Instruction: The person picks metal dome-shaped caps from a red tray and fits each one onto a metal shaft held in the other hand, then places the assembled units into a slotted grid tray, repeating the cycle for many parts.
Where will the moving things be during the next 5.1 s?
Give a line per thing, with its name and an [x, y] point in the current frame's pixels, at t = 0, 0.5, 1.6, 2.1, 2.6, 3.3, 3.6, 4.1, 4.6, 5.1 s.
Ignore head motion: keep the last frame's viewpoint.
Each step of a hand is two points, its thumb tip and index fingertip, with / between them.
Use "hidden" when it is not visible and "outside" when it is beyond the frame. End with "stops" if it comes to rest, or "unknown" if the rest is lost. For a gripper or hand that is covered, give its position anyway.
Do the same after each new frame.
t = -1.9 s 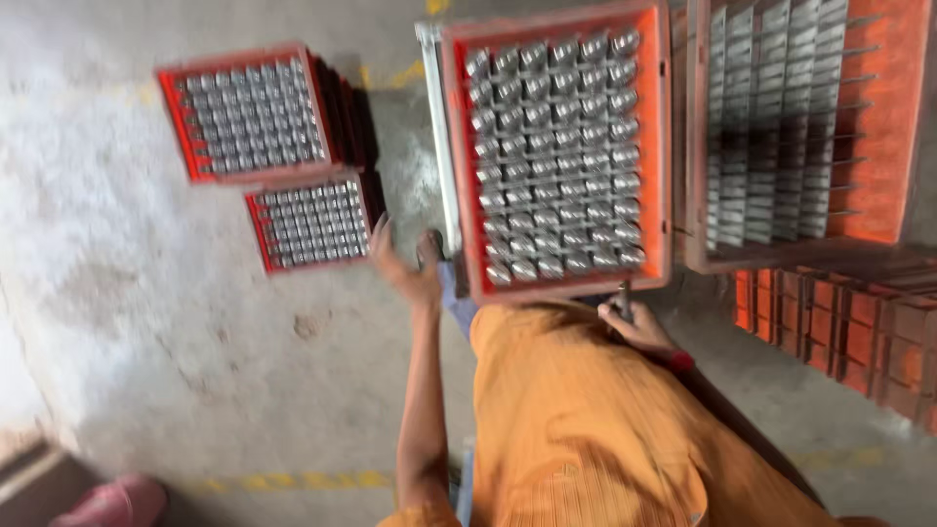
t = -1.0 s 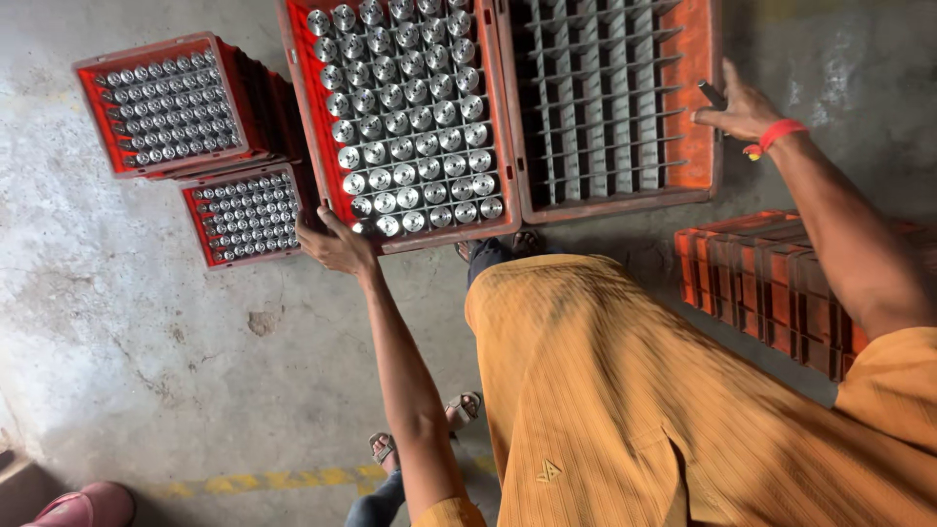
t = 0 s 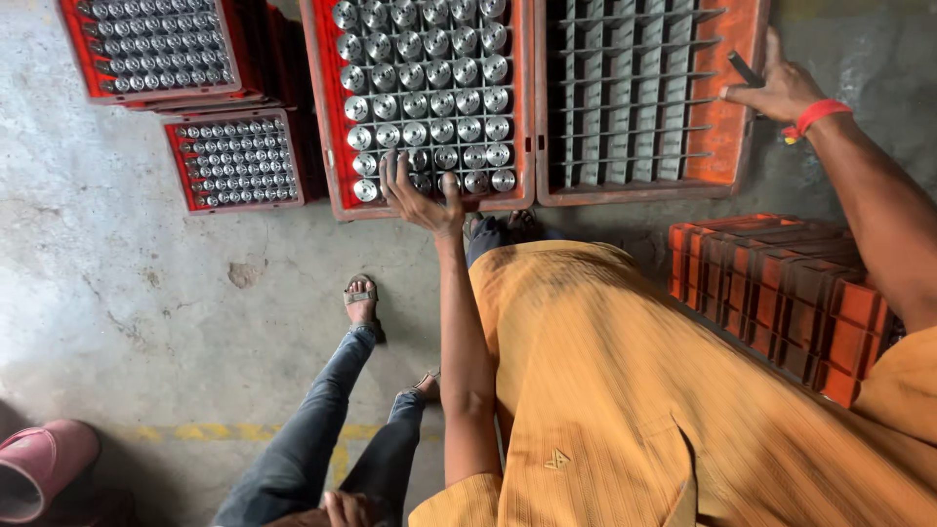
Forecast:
metal shaft tool with pinned head: [745, 70] [812, 118] [624, 233] [632, 179] [653, 180] [677, 146] [670, 168] [650, 165] [661, 156] [632, 143]
metal cylindrical cap: [502, 180] [502, 180] [504, 190] [554, 217] [625, 222] [569, 195] [561, 181] [561, 173] stops
metal cylindrical cap: [498, 154] [498, 154] [498, 154] [498, 154] [498, 154] [498, 154] [498, 154] [500, 157] [486, 168] [583, 190]
left hand: [445, 167]/[399, 149] [483, 155]/[442, 127] [507, 209]/[506, 177] [568, 227]/[554, 210] [635, 238]/[616, 212] [572, 221]/[557, 187] [561, 221]/[579, 188] [502, 175]/[479, 151] [485, 188]/[455, 169] [582, 206]/[562, 188]
right hand: [692, 87]/outside [861, 59]/[788, 80] [584, 265]/[589, 223] [592, 226]/[587, 179] [637, 229]/[620, 188] [642, 178]/[642, 150] [637, 188]/[643, 164] [616, 195]/[622, 168] [632, 195]/[629, 163] [606, 191]/[600, 154]

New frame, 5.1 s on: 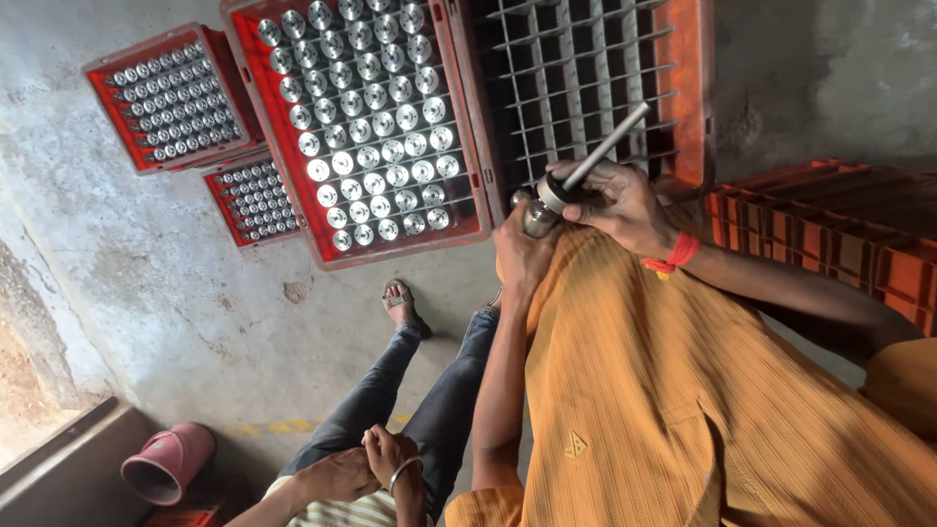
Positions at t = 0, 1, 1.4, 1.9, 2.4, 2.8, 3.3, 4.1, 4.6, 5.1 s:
metal shaft tool with pinned head: [589, 161] [632, 161] [616, 170] [611, 167] [605, 158] [605, 160] [604, 155] [636, 166] [653, 150] [628, 156]
metal cylindrical cap: [540, 218] [545, 195] stops
metal cylindrical cap: [447, 165] [447, 165] [447, 165] [447, 165] [447, 165] [453, 161] [462, 197] [593, 234] [569, 190] [573, 189]
left hand: [558, 222]/[536, 205] [502, 219]/[498, 210] [463, 204]/[460, 201] [457, 197]/[454, 196] [453, 188]/[449, 187] [478, 155]/[451, 142] [499, 175]/[487, 191] [615, 245]/[592, 225] [556, 212]/[557, 199] [474, 135]/[444, 114]
right hand: [567, 215]/[557, 175] [598, 194]/[602, 167] [584, 204]/[586, 178] [580, 202]/[580, 174] [574, 196]/[576, 168] [575, 198]/[576, 168] [583, 199]/[581, 167] [629, 218]/[612, 188] [617, 185]/[619, 156] [600, 195]/[599, 166]

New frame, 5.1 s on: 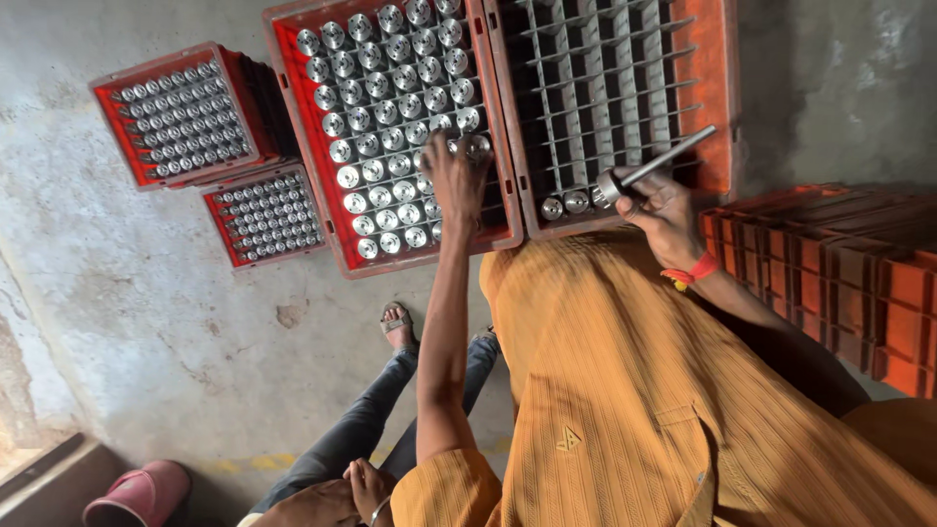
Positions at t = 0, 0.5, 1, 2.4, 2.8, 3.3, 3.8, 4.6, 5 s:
metal shaft tool with pinned head: [649, 167] [623, 174] [653, 169] [640, 175] [611, 172] [659, 162] [724, 155] [638, 185] [586, 184]
metal cylindrical cap: [474, 148] [537, 217] [626, 217] hidden hidden hidden [637, 187] stops
metal cylindrical cap: [467, 120] [467, 120] [467, 120] [460, 201] [566, 220] [628, 208] [666, 181] stops
metal cylindrical cap: [462, 201] [462, 201] [462, 201] [462, 201] [462, 201] [462, 201] [462, 201] [438, 242] [544, 243]
left hand: [497, 146]/[469, 126] [560, 211]/[540, 207] [642, 232]/[618, 210] [455, 195]/[437, 170] [580, 227]/[557, 210] [643, 228]/[615, 206] [607, 209]/[607, 200] [443, 253]/[423, 222] [567, 243]/[544, 236]
right hand: [621, 204]/[620, 177] [602, 219]/[593, 183] [645, 210]/[629, 180] [614, 210]/[610, 183] [589, 217]/[583, 183] [643, 202]/[633, 176] [691, 184]/[693, 167] [614, 223]/[607, 197] [572, 233]/[558, 198]

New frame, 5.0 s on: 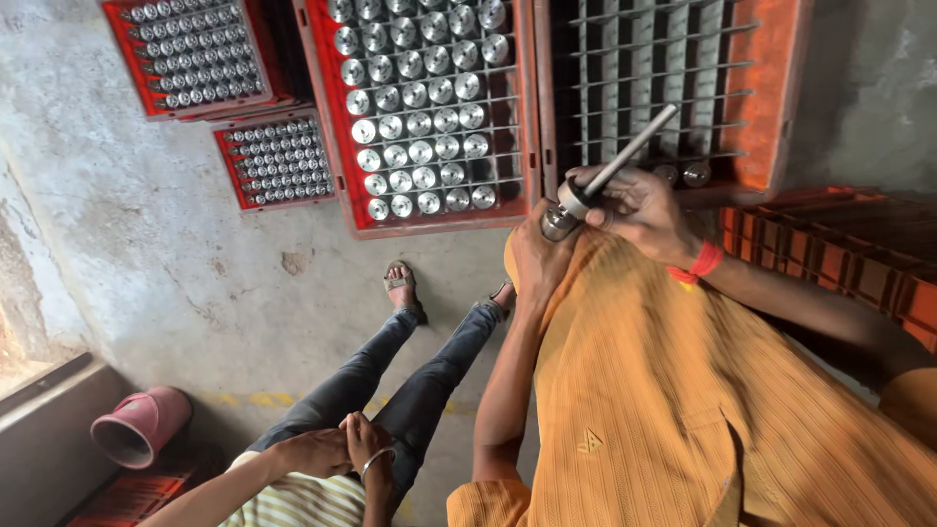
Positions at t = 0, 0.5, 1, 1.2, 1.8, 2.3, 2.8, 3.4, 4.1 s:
metal shaft tool with pinned head: [611, 167] [719, 137] [800, 153] [789, 166] [695, 175] [625, 150] [653, 150] [713, 107] [672, 156]
metal cylindrical cap: [558, 222] [631, 200] [731, 172] stops
metal cylindrical cap: [483, 196] [483, 196] [483, 196] [483, 196] [462, 217] [565, 208] [605, 197] [573, 167] [581, 158]
left hand: [582, 225]/[559, 215] [653, 221]/[634, 178] [662, 214]/[669, 197] [532, 203]/[544, 186] [472, 235]/[453, 210] [579, 211]/[559, 201] [611, 206]/[596, 185] [564, 207]/[574, 168] [480, 166]/[449, 146]
right hand: [589, 216]/[579, 178] [685, 178]/[682, 144] [752, 178]/[758, 158] [739, 196]/[745, 170] [660, 212]/[659, 185] [601, 203]/[597, 168] [630, 199]/[624, 165] [673, 147]/[675, 123] [642, 190]/[643, 166]

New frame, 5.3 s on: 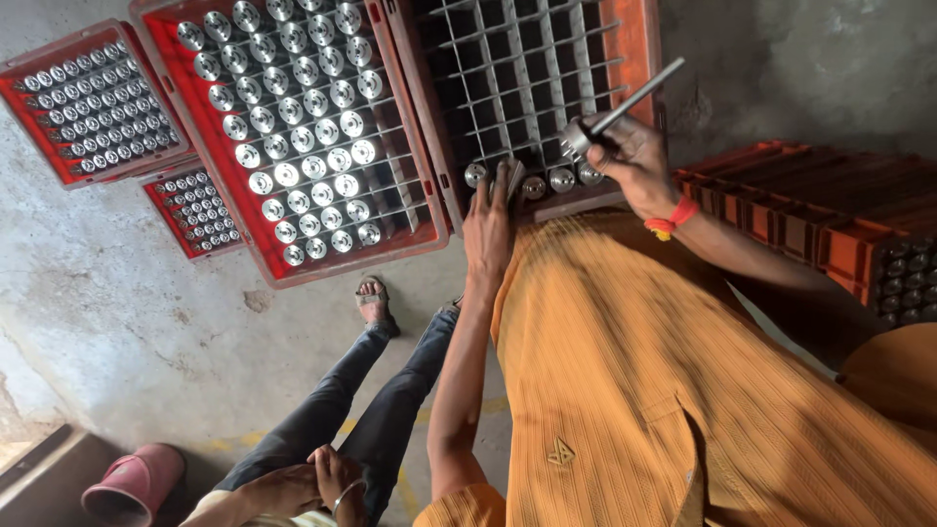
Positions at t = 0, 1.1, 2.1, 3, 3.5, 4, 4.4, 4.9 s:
metal shaft tool with pinned head: [615, 113] [579, 145] [555, 159] [640, 88] [599, 126] [543, 159] [543, 176] [655, 85]
metal cylindrical cap: [363, 151] [349, 138] [501, 219] [526, 161] stops
metal cylindrical cap: [357, 211] [357, 211] [357, 211] [357, 211] [353, 215] [350, 238] [488, 244] [548, 183]
left hand: [510, 204]/[499, 163] [390, 126]/[359, 110] [527, 207]/[507, 201] [516, 208]/[527, 165] [379, 192]/[349, 191] [392, 205]/[373, 215] [535, 224]/[509, 218] [565, 185]/[544, 142]
right hand: [584, 153]/[582, 127] [556, 183]/[552, 158] [537, 208]/[527, 173] [610, 127]/[611, 102] [572, 168]/[570, 147] [530, 205]/[519, 177] [533, 227]/[516, 197] [620, 129]/[619, 103]

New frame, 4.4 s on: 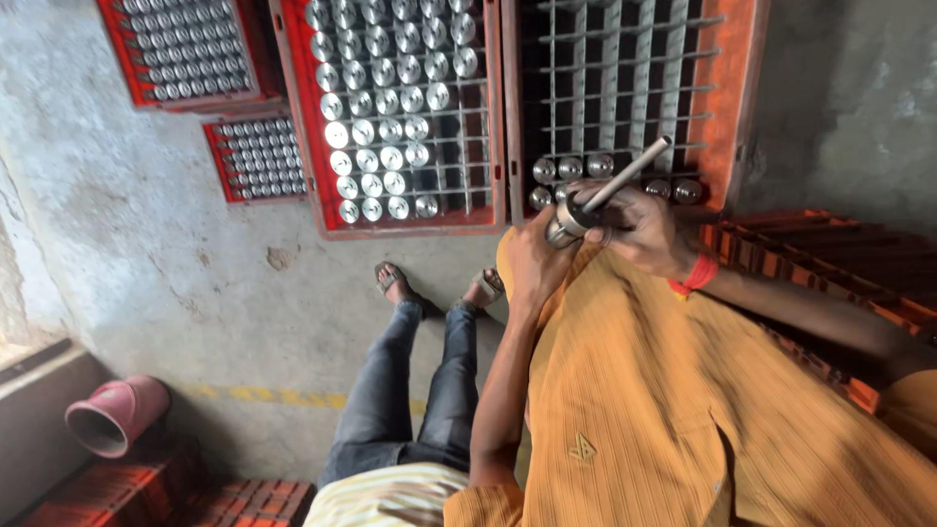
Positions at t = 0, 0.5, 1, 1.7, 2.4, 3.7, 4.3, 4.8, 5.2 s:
metal shaft tool with pinned head: [611, 186] [736, 123] [732, 168] [690, 170] [628, 183] [709, 156] [694, 166] [697, 170] [631, 170]
metal cylindrical cap: [562, 231] [628, 187] [659, 146] stops
metal cylindrical cap: [425, 206] [425, 206] [425, 206] [415, 217] [584, 223] [689, 150] stops
metal cylindrical cap: [416, 154] [416, 154] [416, 154] [416, 154] [416, 154] [435, 146] [485, 126] [460, 138] [500, 193]
left hand: [589, 232]/[564, 221] [622, 202]/[612, 157] [564, 212]/[571, 184] [416, 226]/[391, 208] [606, 233]/[593, 205] [446, 148]/[420, 126] [467, 131]/[448, 122] [485, 136]/[458, 121] [535, 184]/[523, 187]
right hand: [590, 233]/[579, 200] [691, 158]/[695, 133] [687, 198]/[693, 173] [651, 202]/[653, 179] [604, 227]/[599, 191] [666, 188]/[672, 166] [658, 201]/[659, 180] [659, 205]/[662, 181] [600, 210]/[601, 178]

